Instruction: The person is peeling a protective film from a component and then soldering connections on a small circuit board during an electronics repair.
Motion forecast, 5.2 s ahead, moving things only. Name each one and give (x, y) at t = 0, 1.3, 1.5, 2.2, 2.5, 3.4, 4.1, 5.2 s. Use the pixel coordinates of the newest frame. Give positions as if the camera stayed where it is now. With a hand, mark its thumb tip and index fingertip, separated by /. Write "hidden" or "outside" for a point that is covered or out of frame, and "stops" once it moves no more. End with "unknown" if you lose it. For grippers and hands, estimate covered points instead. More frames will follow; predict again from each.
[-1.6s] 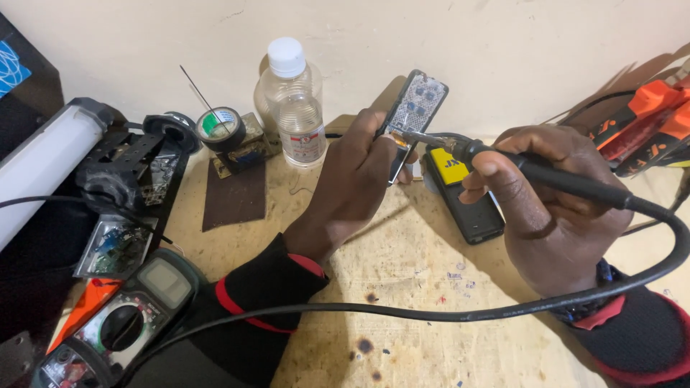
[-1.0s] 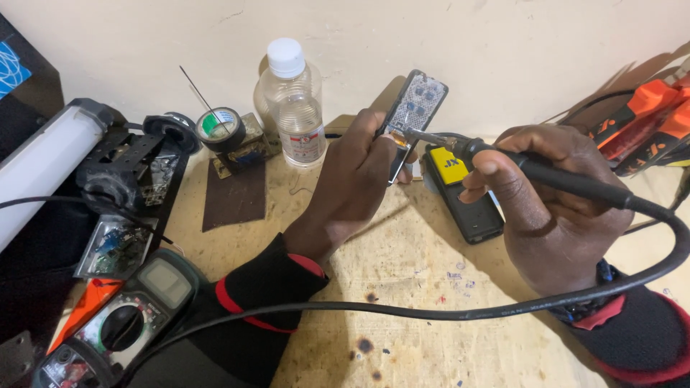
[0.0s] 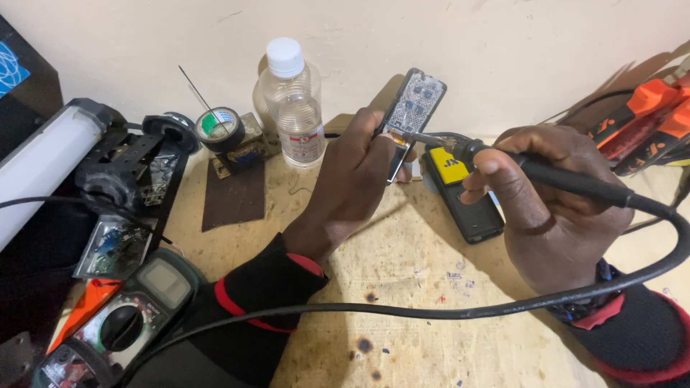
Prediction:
black corded soldering iron: (528, 169) (532, 169) (537, 170) (533, 168) (531, 169) (567, 178) (572, 196) (567, 210)
left hand: (386, 140)/(410, 137) (386, 138)/(410, 136) (386, 138)/(407, 139) (386, 139)/(410, 139) (386, 137)/(407, 142) (396, 137)/(409, 118) (399, 135)/(416, 123) (395, 127)/(417, 121)
right hand: (483, 145)/(482, 174) (486, 146)/(489, 163) (492, 150)/(509, 147) (487, 143)/(488, 165) (484, 142)/(480, 180) (521, 149)/(517, 176) (532, 174)/(550, 161) (537, 193)/(563, 179)

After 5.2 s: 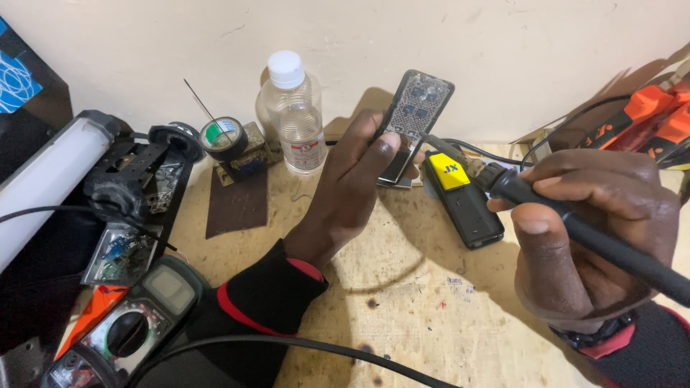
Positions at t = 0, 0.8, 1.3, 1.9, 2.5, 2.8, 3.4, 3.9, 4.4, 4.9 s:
opened phone with exposed circuit board and screen: (409, 127) (407, 129) (409, 129) (410, 130) (411, 132) (411, 133) (410, 134) (397, 137) (400, 176) (377, 241)
black corded soldering iron: (561, 217) (558, 220) (555, 218) (534, 185) (526, 182) (526, 183) (527, 184) (534, 180) (560, 179) (528, 169)
left hand: (393, 136)/(415, 129) (391, 141)/(414, 134) (391, 142)/(415, 131) (397, 157)/(415, 137) (398, 162)/(416, 147) (400, 165)/(415, 145) (402, 165)/(407, 156) (388, 160)/(398, 117) (386, 175)/(405, 162) (395, 183)/(384, 215)
right hand: (531, 201)/(557, 186) (519, 205)/(535, 194) (515, 199)/(530, 191) (489, 168)/(481, 190) (485, 166)/(500, 167) (481, 165)/(474, 190) (486, 171)/(507, 163) (499, 183)/(524, 154) (516, 179)/(545, 166) (503, 182)/(515, 164)

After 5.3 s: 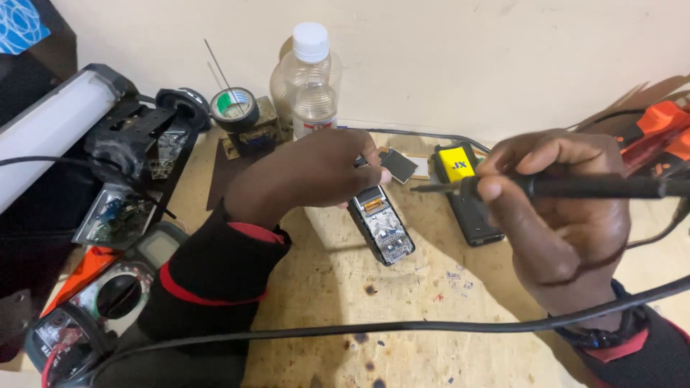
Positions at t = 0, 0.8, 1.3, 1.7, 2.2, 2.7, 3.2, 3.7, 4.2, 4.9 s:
black corded soldering iron: (539, 186) (502, 216) (500, 213) (494, 210) (494, 210) (506, 211) (495, 213) (499, 212) (502, 214) (489, 210)
left hand: (381, 171)/(375, 184) (384, 183)/(377, 164) stops
right hand: (490, 187)/(530, 172) (459, 212)/(483, 204) (457, 209)/(484, 200) (455, 204)/(478, 197) (454, 205)/(479, 200) (462, 205)/(489, 197) (454, 206)/(478, 202) (458, 205)/(483, 198) (460, 206)/(485, 200) (451, 209)/(470, 203)

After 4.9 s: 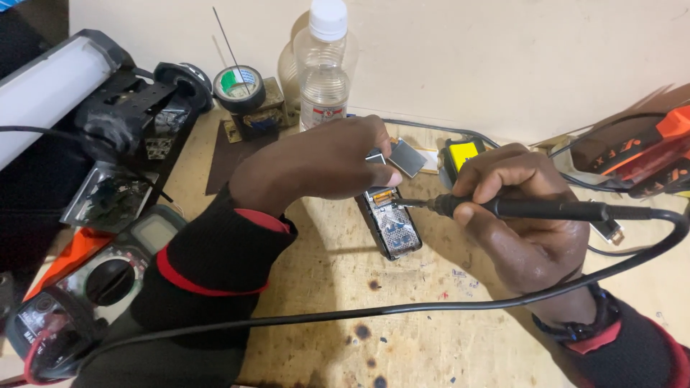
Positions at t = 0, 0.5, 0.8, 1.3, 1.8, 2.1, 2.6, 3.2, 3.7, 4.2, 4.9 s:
black corded soldering iron: (501, 207) (498, 207) (514, 208) (500, 214) (499, 214) (502, 216) (503, 217) (505, 216) (506, 216) (520, 214) (507, 222)
right hand: (462, 205)/(482, 199) (461, 211)/(479, 203) (470, 205)/(490, 202) (460, 214)/(479, 210) (460, 213)/(478, 209) (463, 215)/(482, 210) (462, 215)/(481, 211) (464, 213)/(485, 210) (466, 211)/(487, 211) (473, 209)/(501, 201) (466, 219)/(487, 216)

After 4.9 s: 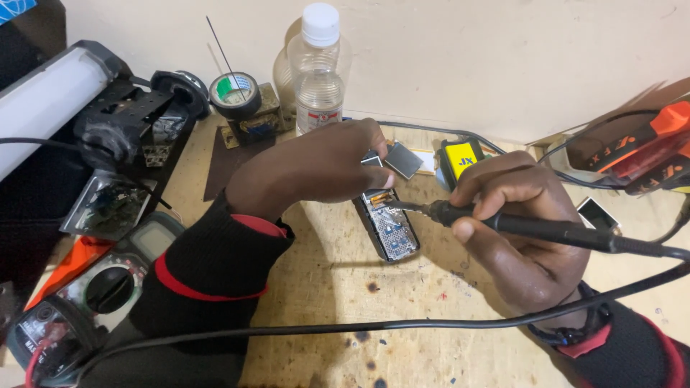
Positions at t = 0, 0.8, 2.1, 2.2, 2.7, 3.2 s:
black corded soldering iron: (501, 222) (492, 226) (485, 226) (498, 223) (490, 225) (501, 224)
right hand: (461, 219)/(482, 216) (452, 224)/(470, 223) (447, 227)/(463, 224) (456, 221)/(477, 218) (450, 222)/(467, 222) (457, 221)/(477, 216)

